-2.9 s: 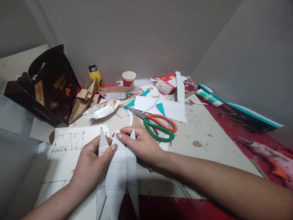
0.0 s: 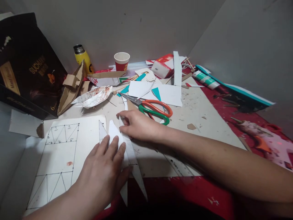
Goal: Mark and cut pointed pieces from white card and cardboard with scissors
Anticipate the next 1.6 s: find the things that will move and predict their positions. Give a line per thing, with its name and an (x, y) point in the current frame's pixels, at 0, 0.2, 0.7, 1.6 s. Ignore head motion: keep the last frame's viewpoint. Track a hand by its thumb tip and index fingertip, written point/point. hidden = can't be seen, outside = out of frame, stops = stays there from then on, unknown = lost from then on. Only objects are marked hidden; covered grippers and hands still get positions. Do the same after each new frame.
white card cutout with three pointed sections: (120, 156) (120, 156) (120, 157) (114, 152)
left hand: (125, 164)/(124, 145) (124, 165)/(125, 146) (122, 165)/(119, 160) (112, 145)/(103, 121)
right hand: (122, 128)/(116, 121) (121, 128)/(116, 116) (124, 132)/(112, 110) (123, 125)/(108, 102)

